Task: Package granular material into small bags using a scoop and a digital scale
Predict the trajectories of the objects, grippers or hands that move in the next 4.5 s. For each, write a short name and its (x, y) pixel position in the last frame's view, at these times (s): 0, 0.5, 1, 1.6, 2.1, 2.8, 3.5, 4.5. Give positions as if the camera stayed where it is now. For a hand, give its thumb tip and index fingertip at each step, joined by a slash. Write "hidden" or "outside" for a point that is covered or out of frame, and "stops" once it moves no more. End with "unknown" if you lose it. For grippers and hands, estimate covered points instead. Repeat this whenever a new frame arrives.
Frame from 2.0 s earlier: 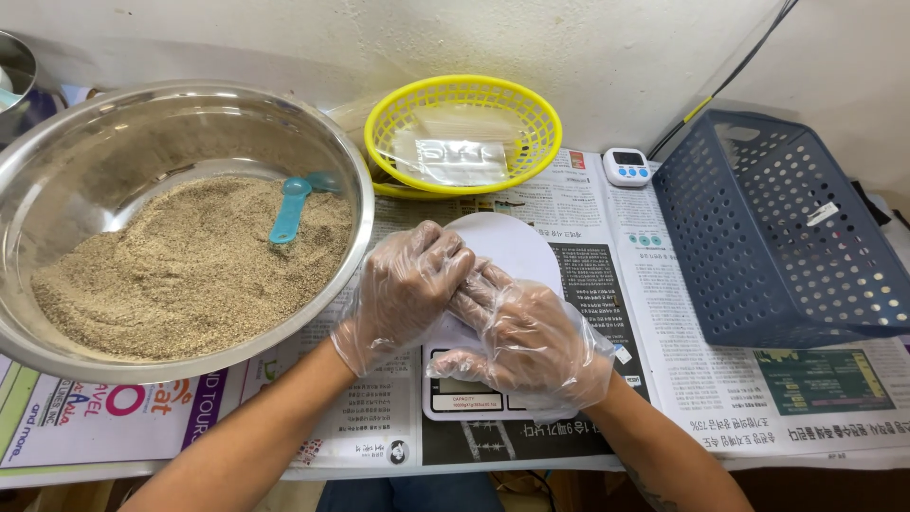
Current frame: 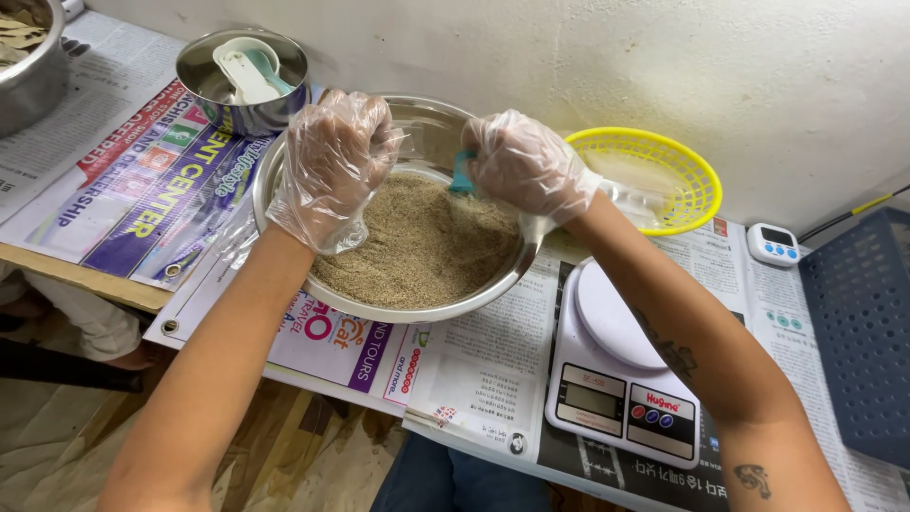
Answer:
blue plastic measuring scoop: (462, 172) (440, 157) (482, 198) (479, 162) (483, 202) (501, 181) (505, 191) (519, 160)
small clear plastic bag: (402, 142) (409, 147) (417, 156) (419, 168) (419, 174) (421, 173) (421, 158) (446, 172)
left hand: (404, 144)/(341, 126) (396, 158)/(372, 147) (400, 181)/(393, 164) (401, 172)/(394, 159) (400, 173)/(392, 163) (399, 179)/(392, 166) (419, 165)/(397, 130) (433, 170)/(420, 171)
right hand: (469, 161)/(474, 165) (461, 154)/(472, 158) (498, 177)/(512, 197) (499, 159)/(511, 163) (502, 200)/(481, 189) (530, 158)/(507, 168) (530, 172)/(510, 177) (573, 147)/(539, 142)

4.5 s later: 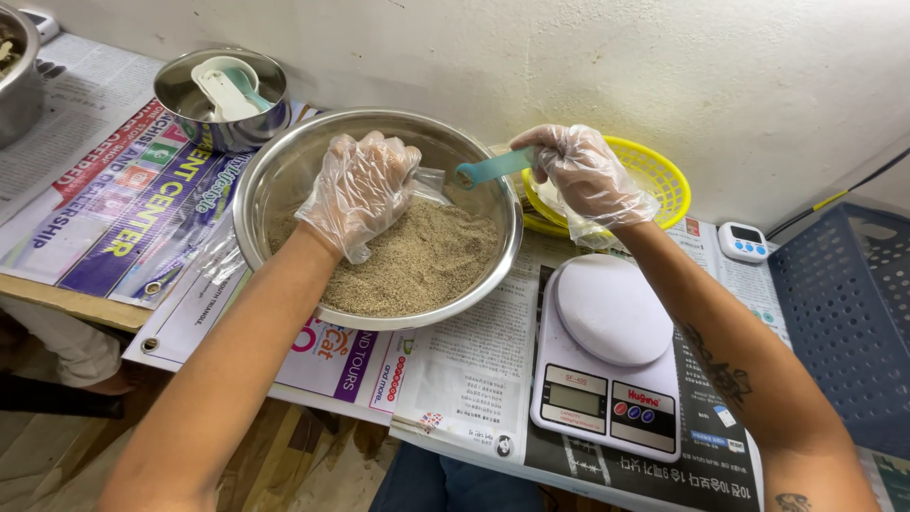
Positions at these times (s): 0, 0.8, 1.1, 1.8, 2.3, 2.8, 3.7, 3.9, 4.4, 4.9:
blue plastic measuring scoop: (495, 166) (485, 154) (468, 146) (427, 114) (487, 37) (457, 168) (484, 142) (487, 117) (457, 89) (473, 69)
small clear plastic bag: (425, 181) (416, 168) (418, 165) (399, 140) (384, 122) (377, 115) (396, 139) (398, 139) (404, 139) (380, 131)
left hand: (412, 178)/(400, 180) (412, 175)/(387, 178) (445, 173)/(425, 175) (369, 93)/(435, 147) (304, 59)/(417, 113) (298, 77)/(407, 125) (347, 85)/(416, 163) (350, 84)/(415, 166) (353, 89)/(417, 168) (324, 75)/(413, 138)
right hand: (546, 153)/(513, 149) (541, 143)/(514, 132) (520, 133)/(495, 129) (465, 97)/(442, 83) (574, 45)/(534, 40) (471, 160)/(472, 157) (526, 112)/(500, 118) (544, 86)/(511, 92) (517, 49)/(489, 58) (532, 42)/(512, 44)

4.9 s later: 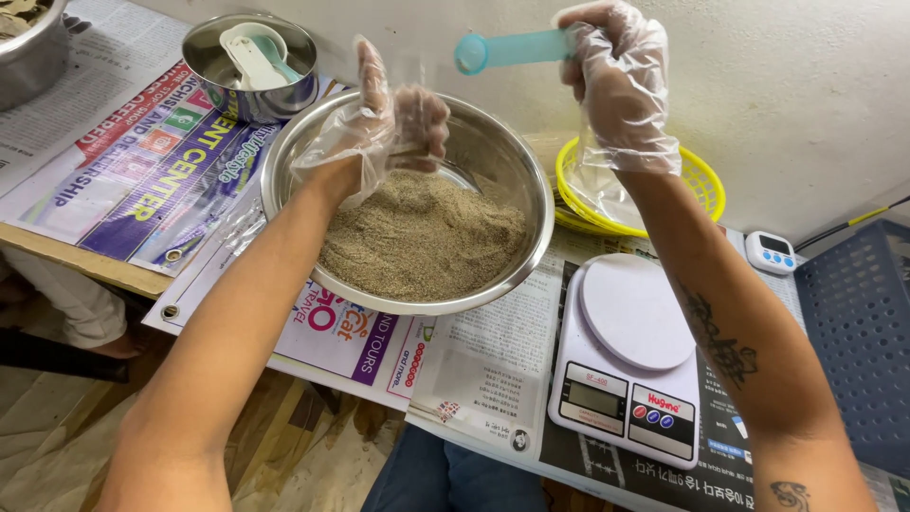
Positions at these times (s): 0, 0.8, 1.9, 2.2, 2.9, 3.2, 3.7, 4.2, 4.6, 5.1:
blue plastic measuring scoop: (515, 50) (484, 199) (478, 211) stops
small clear plastic bag: (412, 110) (428, 106) (444, 71) (468, 79) (480, 72) (490, 87) (483, 112) (503, 118) (581, 135) (650, 194)
left hand: (361, 45)/(446, 119) (409, 62)/(457, 95) (411, 22)/(465, 63) (440, 42)/(494, 61) outside (487, 100)/(480, 95) (489, 116)/(476, 109) (503, 107)/(503, 111) (568, 142)/(567, 96) (590, 141)/(604, 116)
right hand: (579, 25)/(558, 26) (480, 224)/(515, 211) (467, 140)/(461, 144) (463, 98)/(469, 96) (499, 96)/(501, 79) (491, 109)/(504, 80) (494, 112)/(496, 111) (518, 118)/(515, 121) (595, 131)/(597, 138) (681, 190)/(683, 200)

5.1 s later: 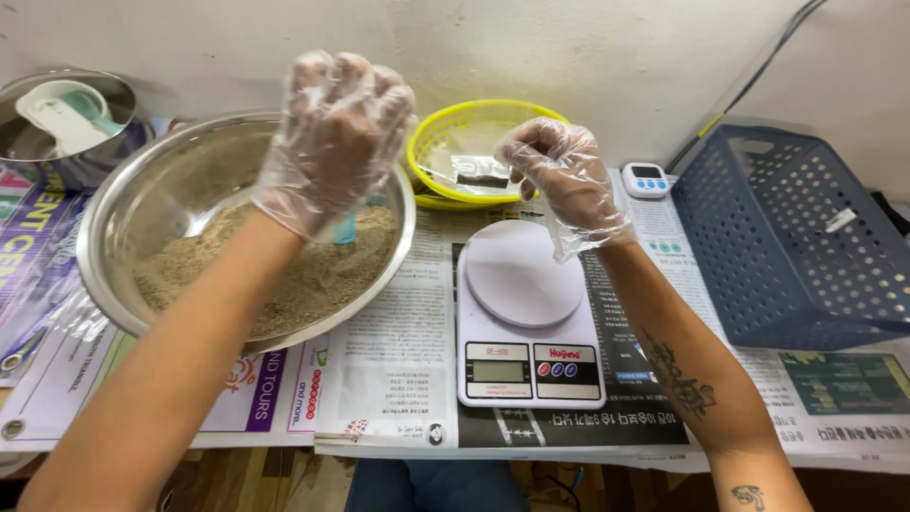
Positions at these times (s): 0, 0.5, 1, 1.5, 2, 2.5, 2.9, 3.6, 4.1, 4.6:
small clear plastic bag: (481, 161) (530, 208) (523, 251) (528, 265) stops
left hand: (399, 125)/(400, 97) (533, 202)/(537, 176) (526, 229)/(520, 206) (513, 248)/(511, 215) (509, 248)/(503, 207) (516, 248)/(512, 221) (521, 246)/(518, 222) (506, 231)/(505, 220) (513, 243)/(513, 225) (514, 249)/(514, 231)
right hand: (505, 149)/(510, 158) (537, 194)/(541, 187) (545, 243)/(539, 209) (549, 262)/(546, 219) (552, 248)/(556, 229) (554, 236)/(550, 233) (548, 241)/(545, 238) (555, 232)/(550, 230) (553, 360)/(552, 339) (545, 369)/(544, 346)

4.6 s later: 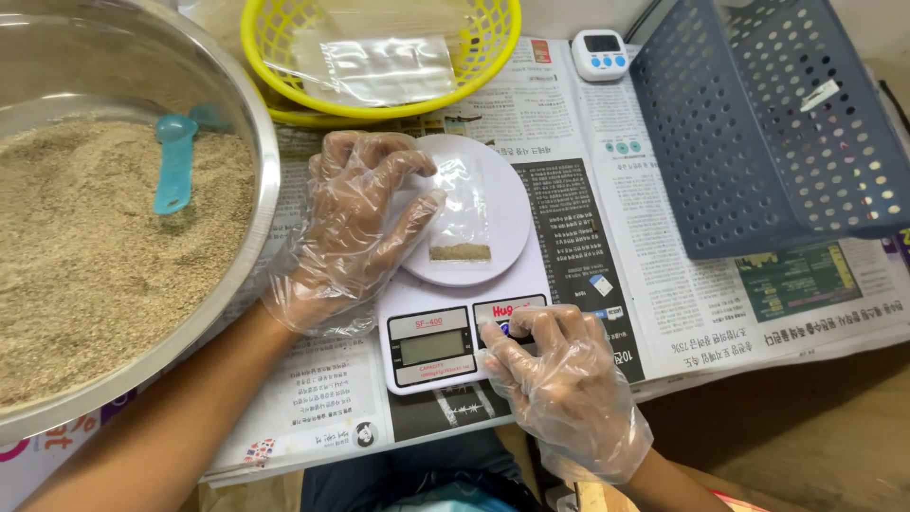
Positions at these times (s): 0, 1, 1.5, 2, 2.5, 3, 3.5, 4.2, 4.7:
small clear plastic bag: (458, 209) (458, 209) (458, 209) (441, 206) (410, 199) (414, 215) (473, 202) (734, 107) (836, 27)
left hand: (432, 199)/(429, 170) (417, 186)/(415, 164) (456, 203)/(420, 138) (439, 215)/(382, 136) (385, 209)/(367, 154) (392, 205)/(385, 201) (467, 201)/(452, 197) (725, 128)/(721, 99) outside
right hand: (488, 354)/(485, 323) (546, 332)/(547, 303) (537, 292)/(544, 261) (519, 279)/(517, 249) (476, 270)/(472, 235) (458, 233)/(462, 176) (484, 203)/(494, 162) (715, 124)/(723, 109) (867, 34)/(864, 27)

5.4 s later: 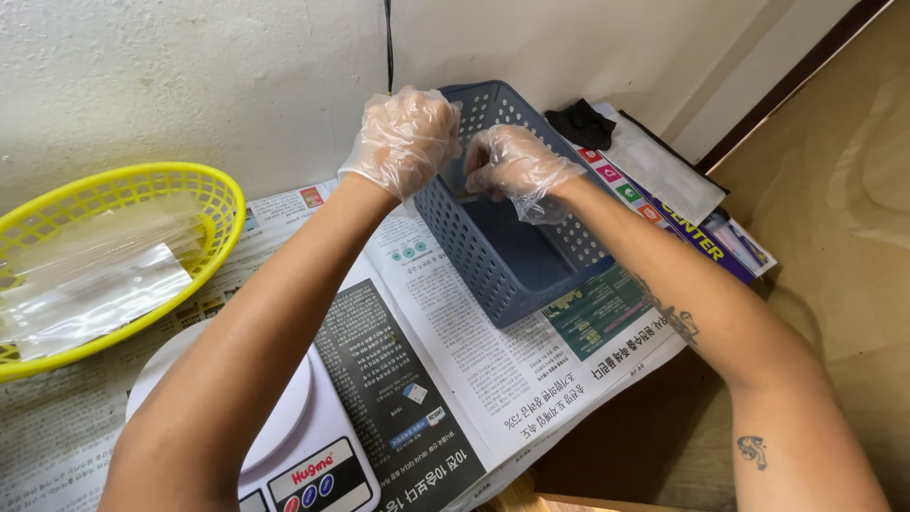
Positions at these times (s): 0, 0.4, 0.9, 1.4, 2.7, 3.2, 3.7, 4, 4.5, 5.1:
small clear plastic bag: hidden hidden hidden hidden hidden hidden hidden hidden (94, 253) (100, 229)
left hand: (445, 135)/(440, 142) (429, 121)/(429, 125) (421, 137)/(411, 134) (437, 133)/(420, 118) (180, 108)/(149, 114) outside outside outside (70, 265)/(68, 266) (21, 321)/outside
right hand: (472, 188)/(468, 177) (450, 208)/(444, 177) (452, 191)/(445, 171) (444, 194)/(438, 170) (355, 182)/(344, 95) (88, 301)/(39, 281) outside (125, 227)/(109, 220) (66, 235)/(85, 209) (146, 187)/(132, 196)

